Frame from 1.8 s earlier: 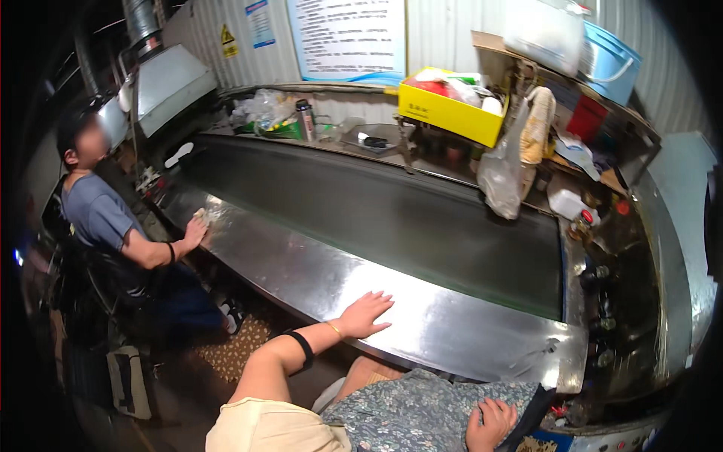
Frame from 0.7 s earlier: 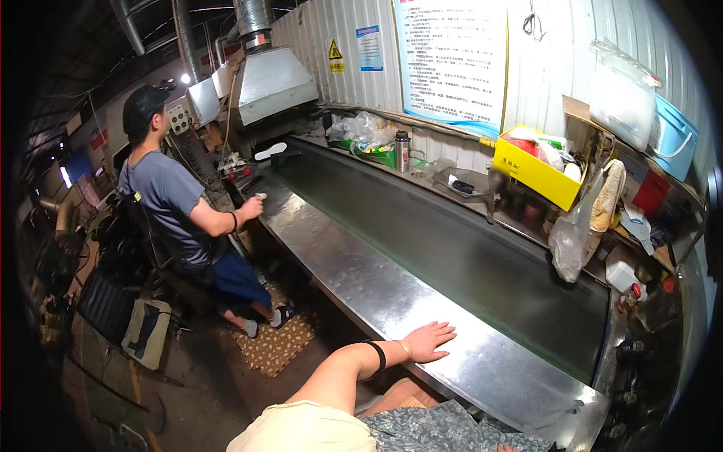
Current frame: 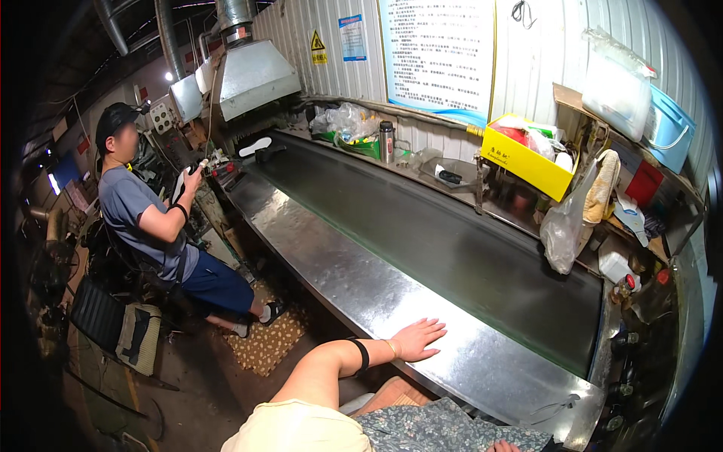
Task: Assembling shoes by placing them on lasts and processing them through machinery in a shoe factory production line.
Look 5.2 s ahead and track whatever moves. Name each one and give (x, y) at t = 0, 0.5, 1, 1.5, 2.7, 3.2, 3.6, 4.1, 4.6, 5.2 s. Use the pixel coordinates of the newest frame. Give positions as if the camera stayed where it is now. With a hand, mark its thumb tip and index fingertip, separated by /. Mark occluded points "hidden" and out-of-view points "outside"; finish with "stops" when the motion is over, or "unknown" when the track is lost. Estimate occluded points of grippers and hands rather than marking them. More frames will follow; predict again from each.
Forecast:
black leather shoe on a green last with white insole: (184, 184) (184, 184) (184, 184) (184, 184) (184, 184) (184, 184) (406, 234) (438, 237) (513, 403) outside
right hand: (494, 448)/(499, 443) (493, 447)/(498, 443) (494, 449)/(498, 444) (492, 451)/(498, 446) (490, 451)/(494, 449) outside (491, 444)/(495, 440) (493, 437)/(495, 433) outside/(599, 440) outside

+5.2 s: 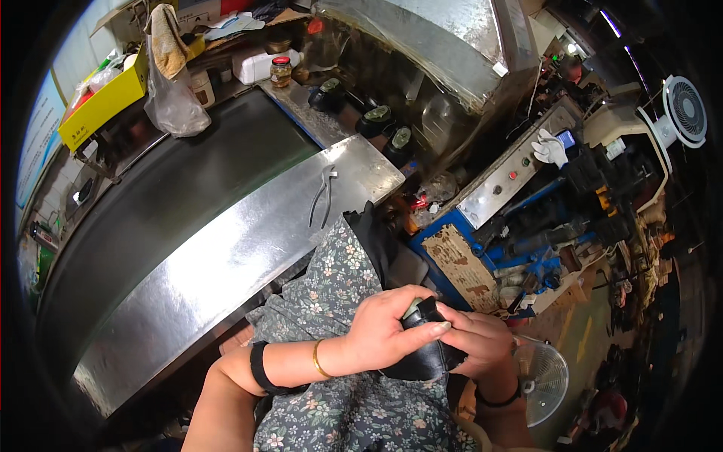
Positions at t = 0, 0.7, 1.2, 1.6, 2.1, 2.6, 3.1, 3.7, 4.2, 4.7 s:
black leather shoe on a green last with white insole: (420, 345) (374, 293) (366, 300) (361, 298) (341, 290) (355, 298) (356, 306) (355, 301) (381, 307) (393, 336)
left hand: (444, 330)/(431, 300) (376, 257)/(373, 223) (370, 256)/(366, 230) (370, 258)/(368, 226) (337, 245)/(323, 249) (323, 237)/(337, 226) (365, 248)/(376, 241) (372, 251)/(374, 232) (409, 313)/(405, 247) (309, 219)/(303, 204)
right hand: (429, 368)/(438, 329) (412, 289)/(398, 296) (383, 273)/(395, 264) (384, 300)/(378, 284) (352, 293)/(376, 265) (366, 315)/(384, 282) (377, 246)/(360, 237) (379, 249)/(367, 231) (434, 253)/(403, 236) (454, 336)/(445, 331)

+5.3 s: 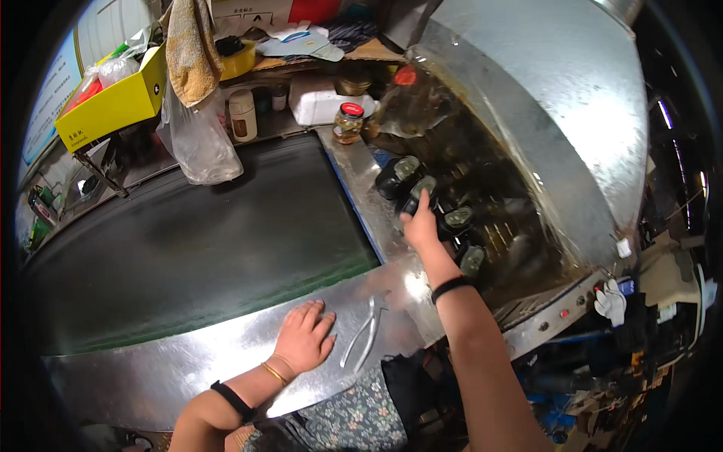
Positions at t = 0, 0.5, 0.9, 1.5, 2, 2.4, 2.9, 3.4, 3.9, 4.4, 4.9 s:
left hand: (328, 339)/(327, 318) (326, 341)/(326, 319) (354, 356)/(349, 335) outside outside outside outside outside outside outside outside
right hand: (400, 218)/(421, 193) (392, 325)/(392, 323) (313, 448)/(325, 447) (262, 426)/(267, 423) (287, 434)/(293, 432) (283, 431)/(289, 428) (270, 428)/(278, 426) (278, 442)/(277, 433) outside outside/(273, 449) outside/(274, 444)

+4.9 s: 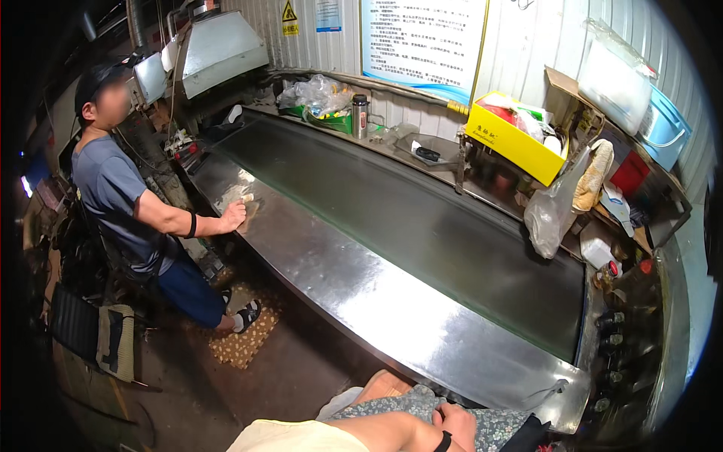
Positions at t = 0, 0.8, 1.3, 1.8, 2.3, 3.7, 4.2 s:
right hand: (442, 415)/(445, 413) (430, 411)/(434, 410) (427, 406)/(431, 405) (424, 408)/(430, 406) (429, 410)/(434, 408) (438, 414)/(443, 416) (435, 415)/(442, 416)

